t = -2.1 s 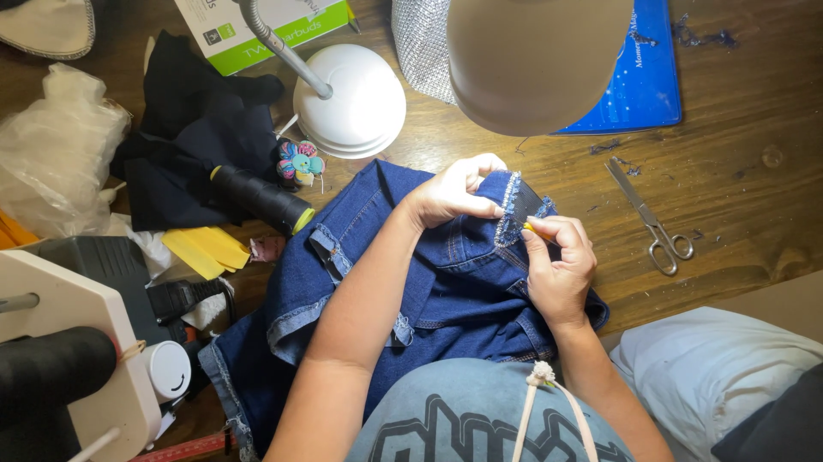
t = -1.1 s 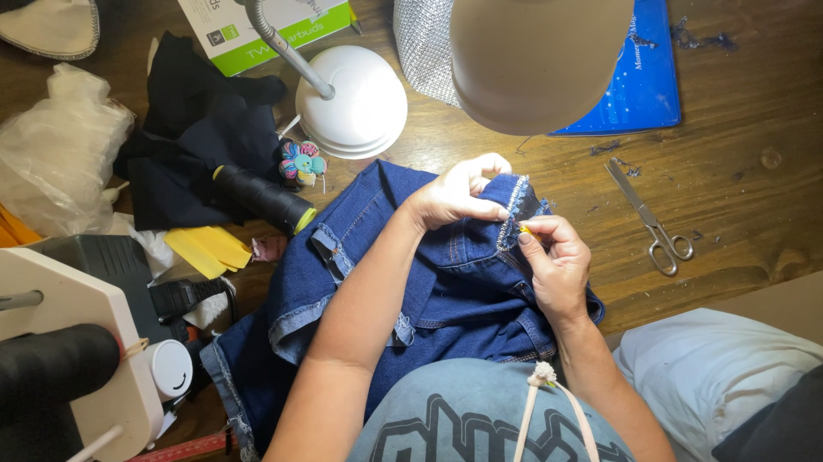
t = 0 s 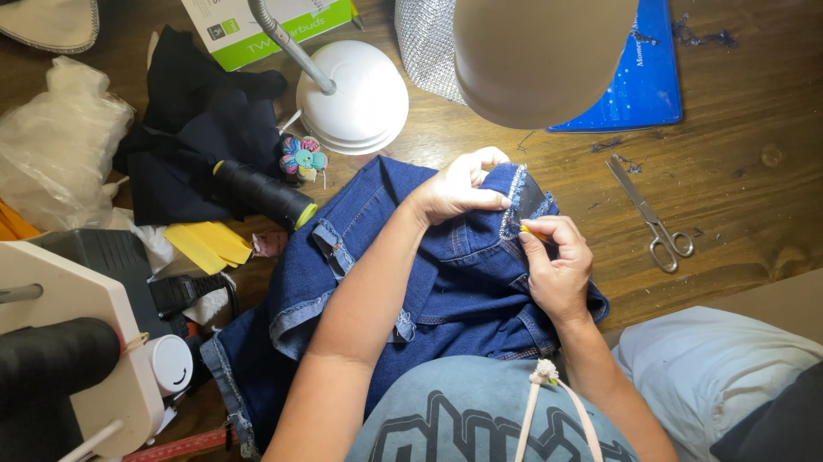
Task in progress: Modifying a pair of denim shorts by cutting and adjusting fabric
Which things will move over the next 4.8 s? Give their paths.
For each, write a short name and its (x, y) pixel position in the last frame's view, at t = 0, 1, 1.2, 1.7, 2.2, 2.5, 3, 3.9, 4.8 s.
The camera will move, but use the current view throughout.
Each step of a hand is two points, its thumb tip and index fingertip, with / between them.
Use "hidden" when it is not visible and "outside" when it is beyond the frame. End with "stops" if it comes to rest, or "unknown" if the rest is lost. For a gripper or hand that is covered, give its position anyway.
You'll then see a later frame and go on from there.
yellow seam ripper: (526, 228) (528, 224) (528, 222) (545, 220) (539, 229) stops
left hand: (509, 201)/(512, 175) (515, 218)/(526, 184) (514, 217)/(528, 177) (515, 210)/(522, 173) stops
right hand: (524, 228)/(525, 223) (527, 227)/(528, 220) (527, 224)/(530, 217) (543, 219)/(546, 216) (538, 230)/(541, 227) stops

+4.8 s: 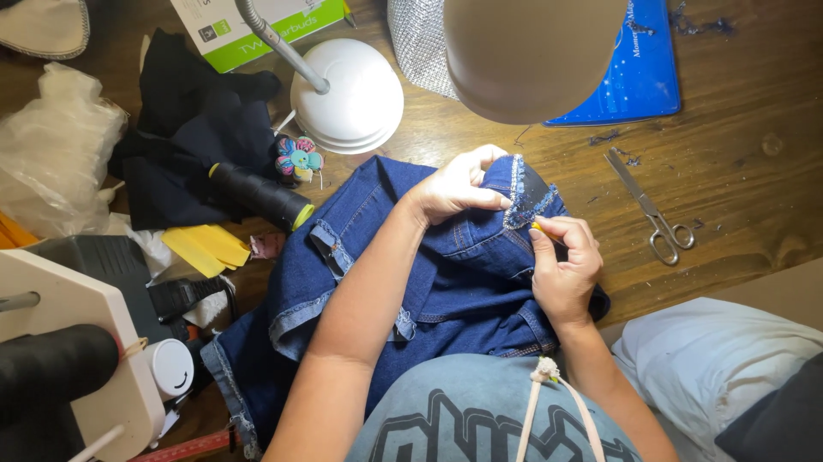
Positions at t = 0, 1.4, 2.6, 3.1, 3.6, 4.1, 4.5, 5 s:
yellow seam ripper: (538, 226) (552, 231) (549, 226) (544, 228) (542, 218) (558, 212) (604, 161) (559, 194)
left hand: (515, 204)/(519, 170) (511, 203)/(513, 168) (509, 180)/(502, 167) (507, 169)/(499, 158) (509, 226)/(509, 199) (515, 194)/(517, 174) (517, 193)/(523, 170) (531, 188)/(509, 140)
right hand: (533, 227)/(538, 224) (532, 219)/(531, 211) (522, 215)/(519, 215) (521, 214)/(522, 204) (519, 208)/(520, 209) (525, 214)/(530, 189) (572, 157)/(568, 165) (531, 203)/(536, 194)

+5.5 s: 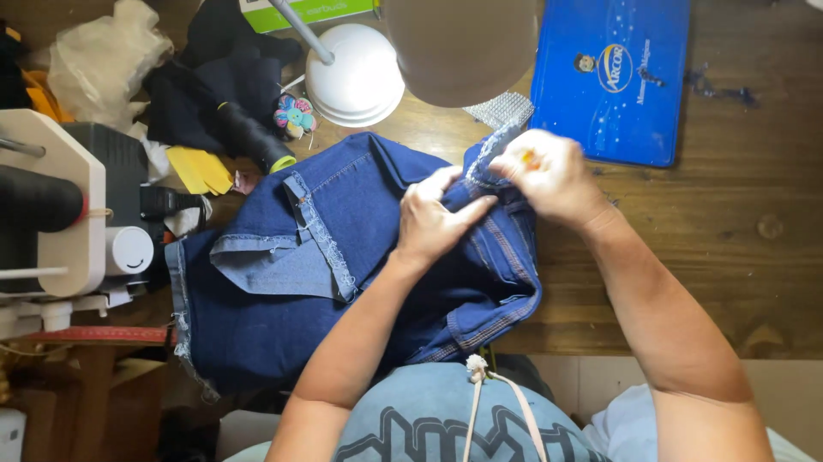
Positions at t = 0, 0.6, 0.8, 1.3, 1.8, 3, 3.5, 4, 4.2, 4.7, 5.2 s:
blue denim shorts: (366, 263) (367, 245) (362, 238) (356, 236) (358, 241) stops
yellow seam ripper: (530, 159) (514, 160) (509, 141) (505, 144) (506, 139) (513, 140) (560, 111) (549, 106) (557, 107) (581, 110) (496, 136)
left hand: (492, 201)/(469, 173) (477, 180)/(467, 149) (487, 169)/(473, 141) (480, 167)/(469, 126) (483, 176)/(469, 140) stops
right hand: (493, 161)/(505, 158) (474, 165)/(478, 153) (484, 143)/(488, 142) (480, 150)/(485, 147) (486, 158)/(491, 156) (488, 149)/(493, 141) (519, 111)/(528, 108) (516, 122)/(528, 111) (501, 144)/(508, 135) (555, 103)/(556, 104) (489, 158)/(499, 159)

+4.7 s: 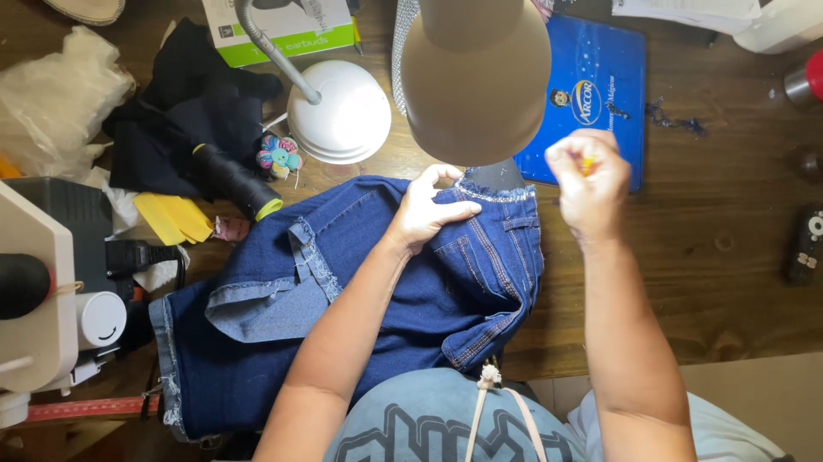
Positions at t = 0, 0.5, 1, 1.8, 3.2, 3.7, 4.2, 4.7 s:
blue denim shorts: (359, 286) (361, 289) (358, 284) (387, 287) stops
yellow seam ripper: (588, 164) (503, 183) (626, 176) (630, 234) stops
metal scissors: (602, 271) (602, 271) (602, 271) (598, 305) (515, 336) (522, 297) stops
left hand: (488, 211)/(469, 176) (485, 211)/(468, 177) (482, 209)/(462, 184) (487, 200)/(458, 212) (512, 238)/(506, 239) (514, 244)/(508, 245) stops
right hand: (554, 150)/(555, 151) (490, 199)/(498, 199) (597, 172)/(612, 191) (592, 354)/(605, 328) (476, 380)/(508, 366) (482, 325)/(512, 318) stops

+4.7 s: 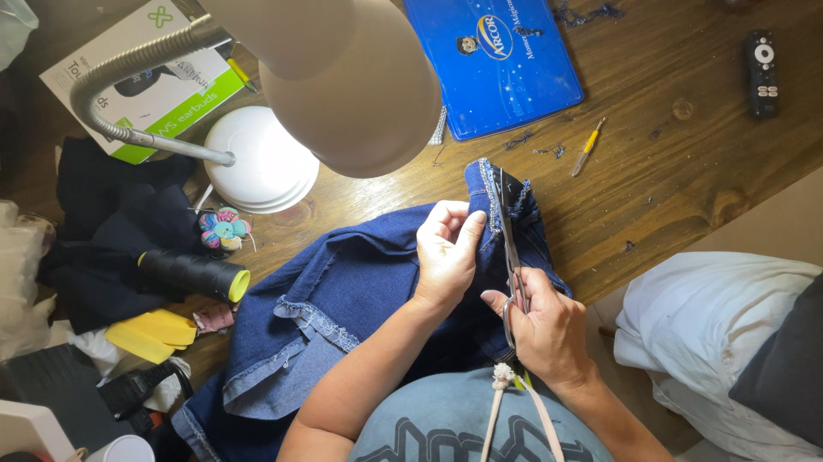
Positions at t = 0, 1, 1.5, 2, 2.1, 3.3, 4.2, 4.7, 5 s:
blue denim shorts: (383, 312) (408, 314) (419, 316) (411, 333) (407, 337) (467, 376) (440, 306) (428, 290) (425, 288)
metal scissors: (512, 259) (584, 193) stops
left hand: (481, 215)/(476, 217) (470, 230)/(437, 184) (467, 231)/(451, 182) (453, 251)/(447, 204) (448, 253)/(440, 205) outside (531, 374)/(483, 292) (448, 255)/(426, 232) (456, 248)/(453, 232)
right hand: (487, 298)/(514, 285) (580, 221)/(550, 191) (550, 128)/(527, 119) (490, 229)/(477, 185) (516, 196)/(515, 152) (479, 211)/(482, 176) (494, 193)/(493, 170) (478, 222)/(461, 217) (450, 210)/(441, 203)

